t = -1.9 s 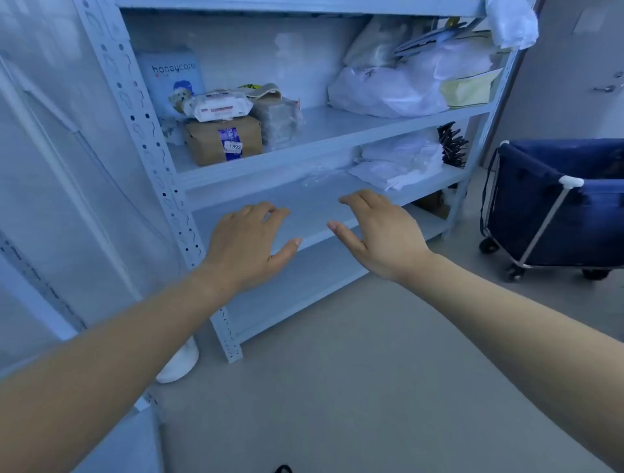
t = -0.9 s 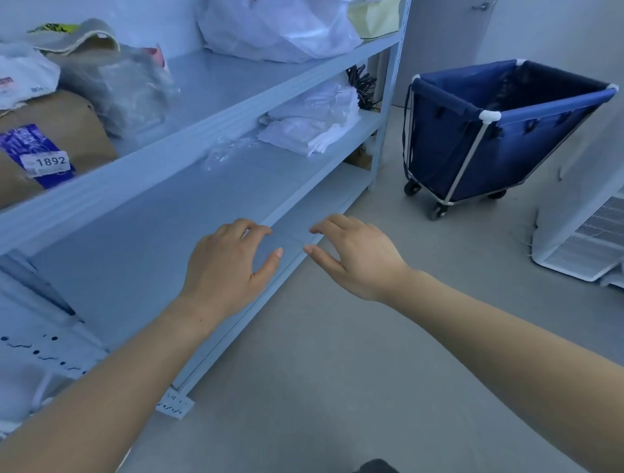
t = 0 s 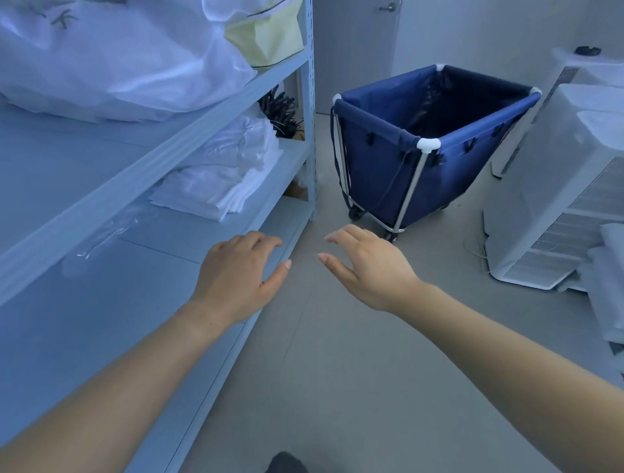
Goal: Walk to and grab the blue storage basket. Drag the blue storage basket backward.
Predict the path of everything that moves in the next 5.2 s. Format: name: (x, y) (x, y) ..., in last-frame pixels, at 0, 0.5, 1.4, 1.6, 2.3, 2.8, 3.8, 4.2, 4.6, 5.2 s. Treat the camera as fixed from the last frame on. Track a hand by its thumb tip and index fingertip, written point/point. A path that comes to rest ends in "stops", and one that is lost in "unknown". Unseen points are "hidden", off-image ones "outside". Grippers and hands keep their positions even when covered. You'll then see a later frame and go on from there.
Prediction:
left hand: (285, 260)/(276, 246) (287, 144)/(284, 142) (369, 97)/(370, 96) (377, 96)/(378, 94) (382, 104)/(387, 104) (378, 120)/(387, 115) (376, 129)/(381, 126) (388, 135)/(392, 132) (398, 144)/(401, 140) (393, 148)/(390, 147)
right hand: (322, 254)/(327, 237) (309, 141)/(316, 138) (380, 99)/(385, 101) (388, 98)/(392, 100) (389, 107)/(395, 111) (385, 121)/(393, 122) (389, 134)/(396, 136) (404, 141)/(411, 142) (417, 147)/(423, 146) (408, 146)/(414, 151)

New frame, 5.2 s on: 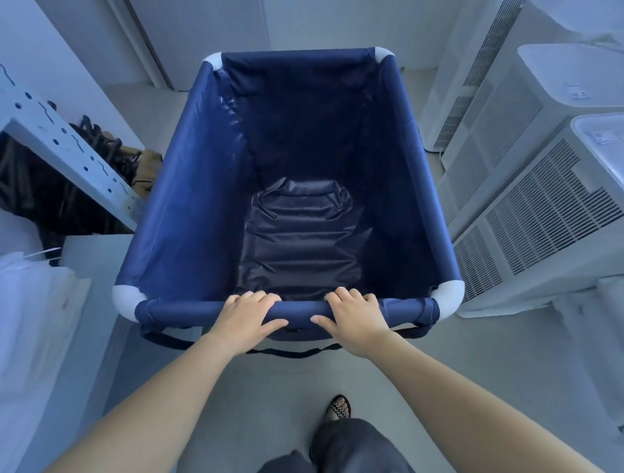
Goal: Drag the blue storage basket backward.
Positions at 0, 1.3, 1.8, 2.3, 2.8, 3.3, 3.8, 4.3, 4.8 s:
left hand: (285, 317)/(280, 299) outside outside (236, 453)/(217, 456) (256, 367)/(235, 366) (259, 311)/(245, 306) (265, 247)/(253, 244) (270, 203)/(257, 199) (278, 157)/(268, 156)
right hand: (314, 314)/(329, 301) outside outside outside/(318, 447) (296, 383)/(321, 364) (306, 315)/(331, 306) (305, 246)/(328, 241) (306, 199)/(325, 199) (321, 155)/(328, 149)

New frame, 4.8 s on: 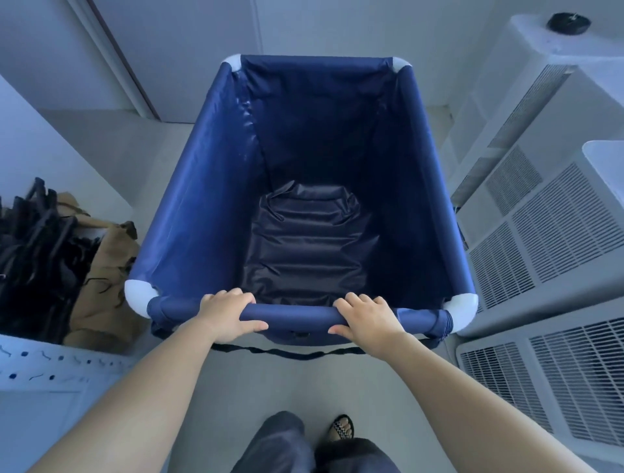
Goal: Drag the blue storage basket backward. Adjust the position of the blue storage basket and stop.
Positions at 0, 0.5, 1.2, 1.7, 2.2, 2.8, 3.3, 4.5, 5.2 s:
left hand: (267, 320)/(254, 308) (277, 244)/(265, 241) (291, 183)/(280, 180) (302, 160)/(294, 155) (317, 158)/(306, 156) (319, 139)/(308, 142) (318, 123)/(303, 129) (302, 105)/(287, 113) (293, 99)/(281, 107)
right hand: (329, 324)/(338, 303) (330, 245)/(338, 234) (339, 177)/(343, 171) (354, 153)/(350, 146) (361, 142)/(355, 134) (352, 120)/(345, 111) (337, 106)/(332, 100) (310, 79)/(302, 83) (295, 68)/(286, 74)

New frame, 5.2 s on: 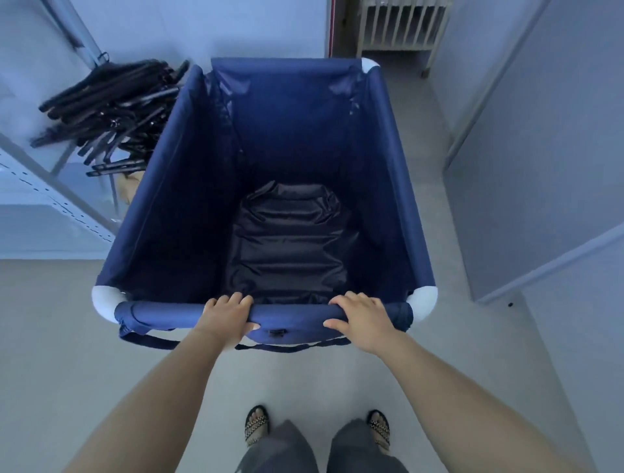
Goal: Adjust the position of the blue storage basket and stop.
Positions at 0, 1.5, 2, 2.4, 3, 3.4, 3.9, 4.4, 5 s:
left hand: (258, 319)/(249, 301) (347, 351)/(327, 328) (360, 418)/(336, 391) (376, 447)/(350, 418) (444, 468)/(404, 452) outside outside outside outside
right hand: (324, 317)/(330, 303) (405, 347)/(415, 320) (426, 411)/(424, 379) (448, 435)/(443, 398) (495, 424)/(474, 383) (524, 421)/(507, 381) outside/(606, 464) outside outside

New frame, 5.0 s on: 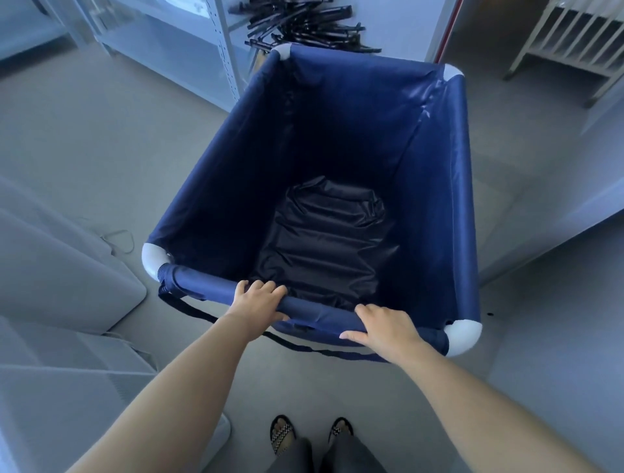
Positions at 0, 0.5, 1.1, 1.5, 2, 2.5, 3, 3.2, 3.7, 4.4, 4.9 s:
left hand: (289, 311)/(282, 289) (308, 311)/(300, 293) (300, 353)/(295, 333) (274, 380)/(277, 353) (257, 368)/(264, 341) (320, 325)/(319, 301) (323, 321)/(323, 297) (308, 344)/(312, 316) (251, 432)/(270, 395) outside/(245, 444) outside
right hand: (340, 333)/(363, 316) (399, 320)/(422, 309) (395, 371)/(417, 353) (370, 422)/(401, 404) (339, 437)/(374, 429) (365, 370)/(395, 366) (370, 366)/(401, 364) (359, 390)/(393, 385) outside outside outside

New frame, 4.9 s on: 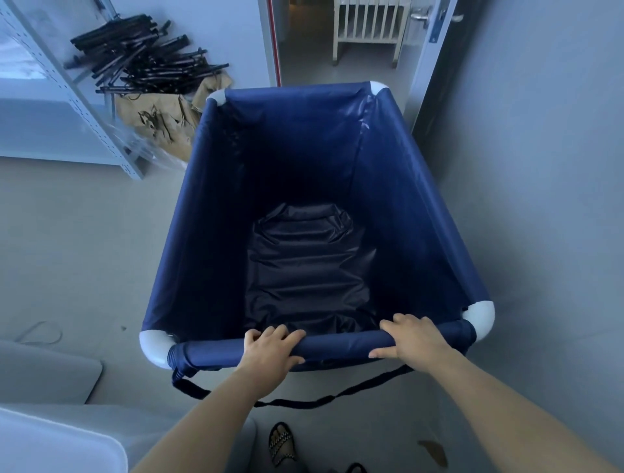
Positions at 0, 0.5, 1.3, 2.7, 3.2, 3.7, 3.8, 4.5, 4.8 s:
left hand: (302, 351)/(302, 327) (300, 350)/(302, 325) (287, 339)/(284, 311) (314, 345)/(304, 321) (338, 352)/(327, 330) (314, 347)/(307, 326) (315, 346)/(307, 327) (327, 347)/(319, 329) (353, 359)/(342, 339)
right hand: (368, 351)/(385, 330) (366, 371)/(387, 350) (361, 366)/(383, 349) (373, 363)/(397, 351) (401, 368)/(419, 347) (378, 371)/(399, 345) (378, 369)/(400, 345) (394, 365)/(412, 347) (421, 373)/(436, 349)

